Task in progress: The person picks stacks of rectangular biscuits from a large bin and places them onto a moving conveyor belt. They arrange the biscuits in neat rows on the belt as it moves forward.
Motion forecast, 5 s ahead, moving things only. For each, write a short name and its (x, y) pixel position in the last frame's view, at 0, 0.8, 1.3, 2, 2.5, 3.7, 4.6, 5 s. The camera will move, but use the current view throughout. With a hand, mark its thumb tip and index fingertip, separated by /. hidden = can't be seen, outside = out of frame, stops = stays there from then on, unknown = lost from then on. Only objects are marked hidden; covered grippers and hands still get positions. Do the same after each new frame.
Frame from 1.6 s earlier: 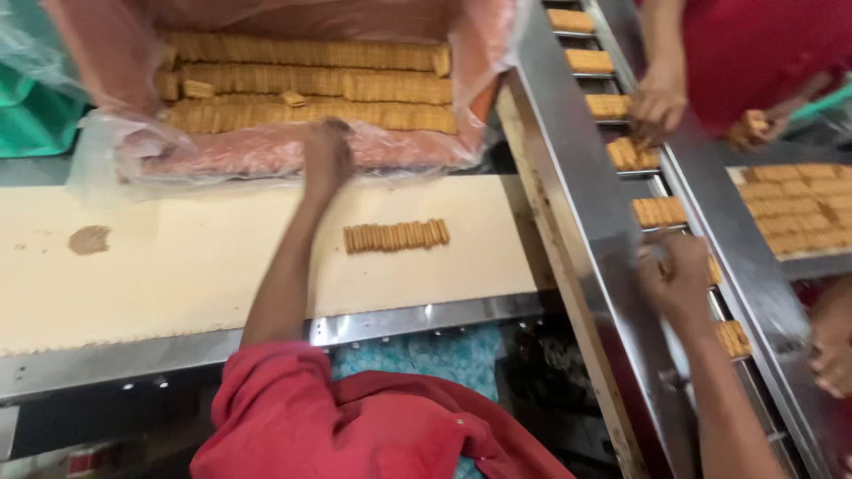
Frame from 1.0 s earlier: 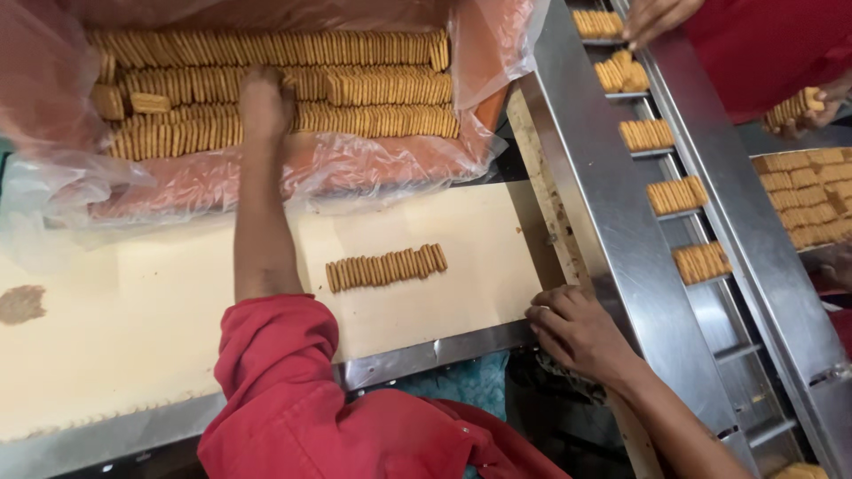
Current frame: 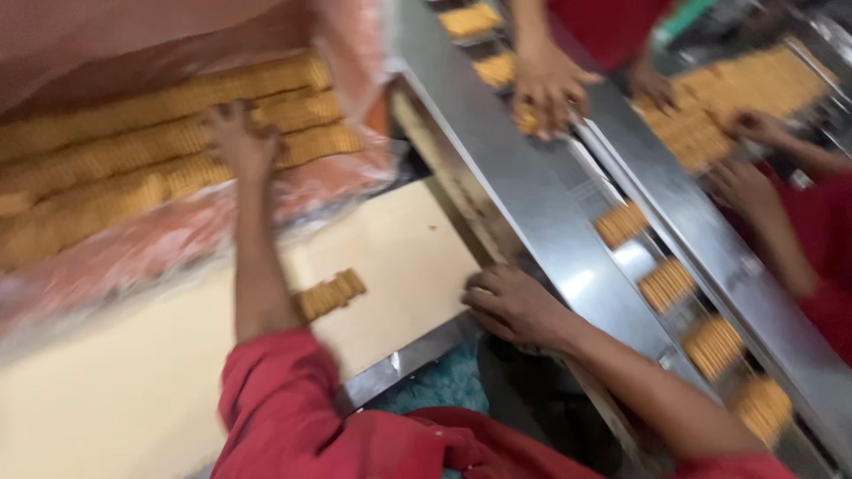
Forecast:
stack of golden biscuits: (242, 128) (614, 280) (633, 228) (566, 156) hidden hidden hidden hidden
stack of golden biscuits: (335, 290) (335, 290) (335, 290) (302, 318) (416, 251) hidden hidden hidden
stack of golden biscuits: (291, 338) (291, 338) (291, 338) (237, 361) (268, 331) (788, 360) hidden hidden
left hand: (273, 131)/(246, 102) (637, 317)/(607, 227) (483, 370)/(487, 346) (296, 332)/(270, 312) (295, 322)/(275, 302) (696, 307)/(689, 232) (306, 98)/(304, 77) (316, 58)/(306, 26)
right hand: (473, 314)/(463, 301) (616, 305)/(616, 264) (605, 244)/(609, 227) (295, 342)/(283, 305) (399, 283)/(385, 239) (659, 307)/(648, 269) (437, 290)/(428, 279) (443, 271)/(437, 260)

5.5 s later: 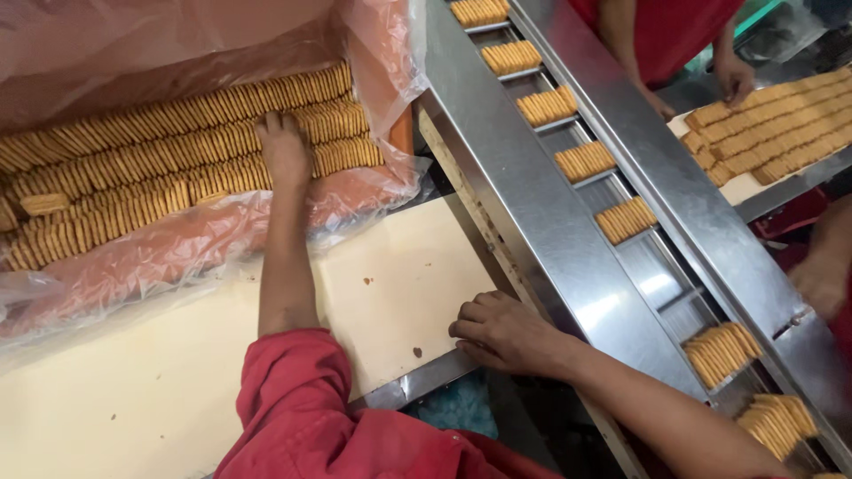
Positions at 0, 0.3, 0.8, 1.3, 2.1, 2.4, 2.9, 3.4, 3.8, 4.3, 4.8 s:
stack of golden biscuits: (282, 132) (288, 132) (593, 424) (618, 447) (531, 398) (518, 392) (531, 403) (583, 389) (647, 224) (583, 172) hidden
small stack of golden biscuits: hidden hidden hidden hidden hidden hidden (76, 195) (197, 242) (309, 285) (298, 344) (297, 355)
left hand: (304, 129)/(294, 113) (319, 136)/(306, 108) (528, 403)/(518, 319) (517, 317)/(510, 291) outside outside (60, 216)/(36, 185) (199, 197)/(180, 168) (291, 303)/(286, 273) (318, 327)/(319, 297) (331, 350)/(324, 321)
right hand: (463, 348)/(458, 337) (463, 361)/(460, 349) (540, 422)/(551, 360) (583, 432)/(587, 390) (524, 412)/(514, 382) (513, 413)/(499, 384) (524, 407)/(513, 375) (557, 403)/(553, 381) (618, 229)/(625, 209) (459, 188)/(466, 179) (350, 141)/(361, 116)

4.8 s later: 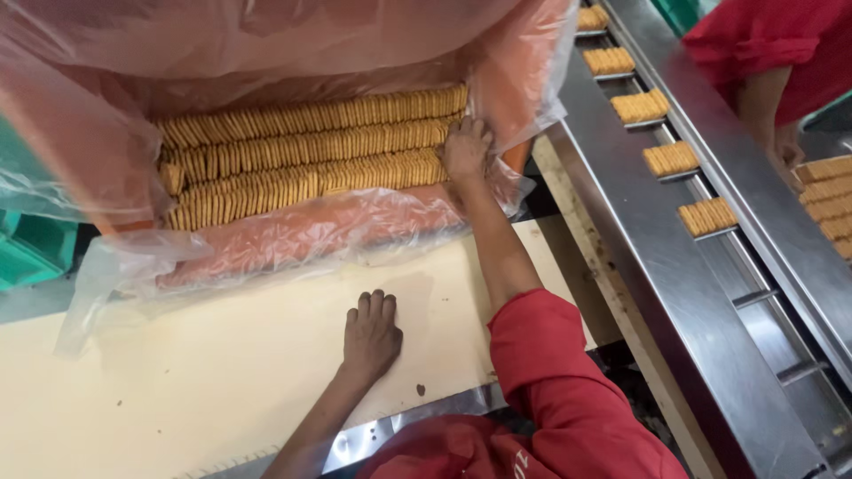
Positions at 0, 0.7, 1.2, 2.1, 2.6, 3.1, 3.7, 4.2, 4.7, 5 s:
small stack of golden biscuits: (373, 314) (354, 313) (360, 364) (668, 142) (598, 165) hidden hidden hidden hidden hidden
small stack of golden biscuits: (462, 133) (389, 301) (378, 358) (682, 141) (611, 166) hidden hidden hidden hidden hidden
stack of golden biscuits: hidden hidden hidden hidden (184, 209) (186, 201) (244, 255) (583, 316) (734, 297) (695, 267)
left hand: (390, 327)/(390, 297) (376, 324)/(369, 286) (336, 325)/(306, 297) (305, 249)/(299, 248) (243, 209)/(219, 182) (244, 210)/(223, 191) (270, 255)/(252, 226) (549, 299)/(531, 189) (706, 319)/(692, 249) (492, 243)/(491, 222)
right hand: (439, 144)/(455, 123) (394, 303)/(387, 280) (351, 361)/(339, 325) (637, 134)/(648, 126) (426, 213)/(414, 202) (316, 257)/(308, 245) (277, 277)/(250, 213) (533, 302)/(531, 239) (689, 292)/(705, 261) (665, 259)/(669, 244)

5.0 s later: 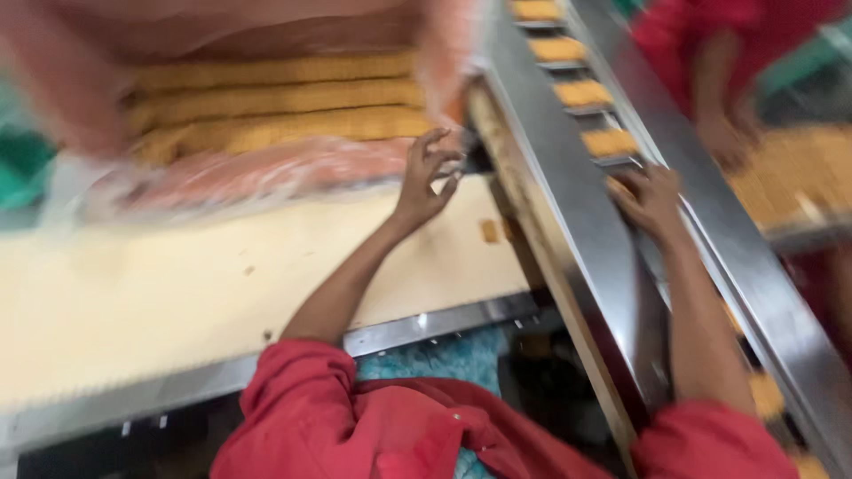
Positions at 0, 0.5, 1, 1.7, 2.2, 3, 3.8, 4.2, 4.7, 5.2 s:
stack of golden biscuits: (631, 185) (573, 121) hidden hidden hidden hidden hidden hidden hidden hidden
stack of golden biscuits: hidden (238, 150) (242, 149) (600, 271) (710, 290) hidden hidden hidden hidden hidden
stack of golden biscuits: hidden hidden hidden hidden hidden (145, 155) (394, 245) (427, 240) (394, 248) (387, 252)
stack of golden biscuits: hidden hidden hidden hidden (485, 227) (485, 227) (470, 237) (460, 234) (429, 244) (427, 250)
left hand: (455, 178)/(452, 158) (270, 166)/(262, 145) (277, 159)/(262, 137) (606, 267)/(604, 190) (572, 304)/(585, 292) (161, 154)/(147, 151) (403, 262)/(405, 243) (437, 259)/(430, 235) (406, 264)/(402, 232) (371, 250)/(373, 227)
right hand: (610, 189)/(614, 178) (481, 202)/(466, 177) (471, 206)/(452, 188) (586, 282)/(589, 238) (690, 292)/(695, 283) (491, 267)/(487, 249) (444, 260)/(430, 238) (468, 253)/(476, 222) (435, 264)/(439, 233) (453, 248)/(446, 235)

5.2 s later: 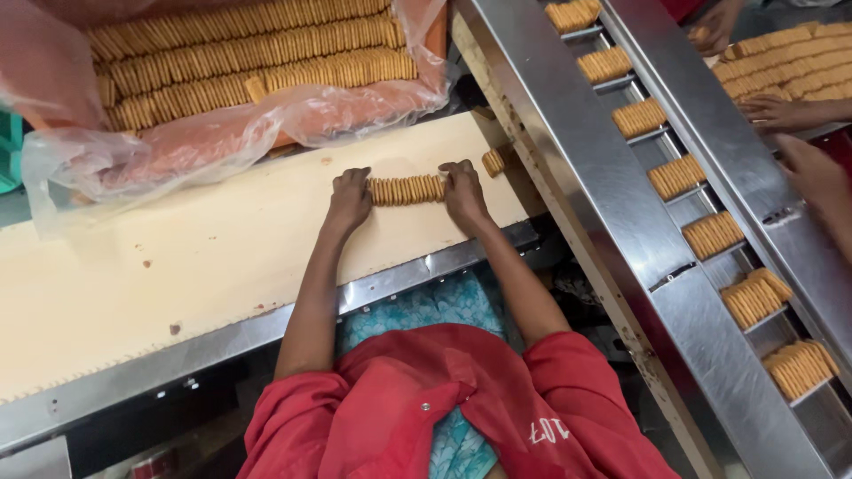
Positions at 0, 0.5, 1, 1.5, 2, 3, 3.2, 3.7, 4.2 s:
stack of golden biscuits: (386, 192) (363, 190) (353, 173) (375, 192) (346, 197) (683, 222) (724, 220) (701, 194) (624, 77)
stack of golden biscuits: (426, 189) (402, 184) (416, 179) (533, 96) (722, 185) hidden hidden hidden hidden
left hand: (369, 191)/(369, 167) (387, 194)/(377, 175) (388, 176)/(373, 150) (399, 204)/(386, 182) (377, 207)/(359, 188) (709, 224)/(684, 143) (749, 239)/(725, 146) (377, 127)/(373, 114) (326, 102)/(316, 87)
right hand: (453, 183)/(445, 169) (378, 208)/(388, 174) (385, 190)/(398, 174) (542, 132)/(546, 82) (738, 211)/(755, 180) (682, 238)/(682, 193) (699, 229)/(710, 198) (670, 189)/(667, 172) (498, 261)/(484, 249)

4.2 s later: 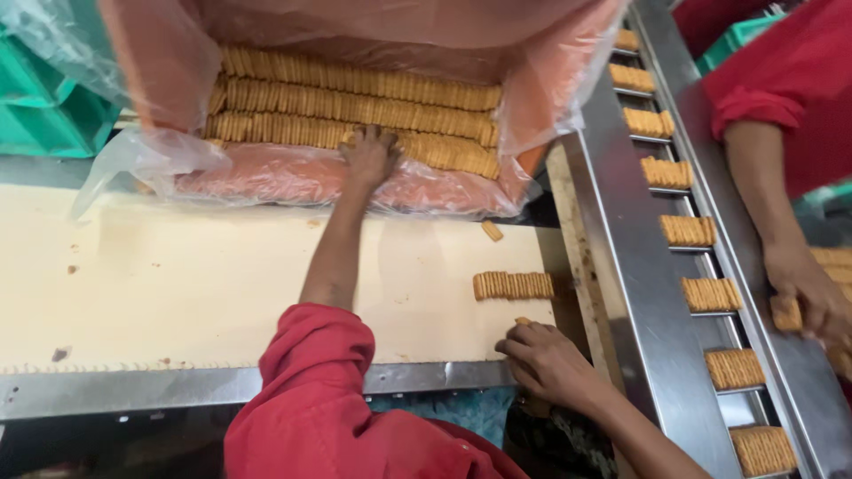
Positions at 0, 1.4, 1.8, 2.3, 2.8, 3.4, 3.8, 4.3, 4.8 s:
stack of golden biscuits: (369, 138) (338, 123) (363, 133) (430, 137) (636, 342) (714, 311) (697, 241) hidden hidden
stack of golden biscuits: hidden hidden hidden hidden hidden hidden (418, 134) (434, 125) (649, 322)
left hand: (394, 157)/(389, 141) (345, 133)/(346, 120) (387, 155)/(386, 131) (436, 148)/(419, 125) (603, 331)/(588, 246) (464, 237)/(464, 226) (433, 153)/(438, 122) (451, 143)/(446, 123) (652, 329)/(651, 242)
right hand: (515, 364)/(504, 347) (511, 368)/(493, 349) (508, 367)/(494, 350) (522, 326)/(515, 291) (582, 349)/(596, 298) (684, 306)/(698, 293) (614, 234)/(610, 225) (548, 252)/(541, 227) (621, 338)/(638, 295)

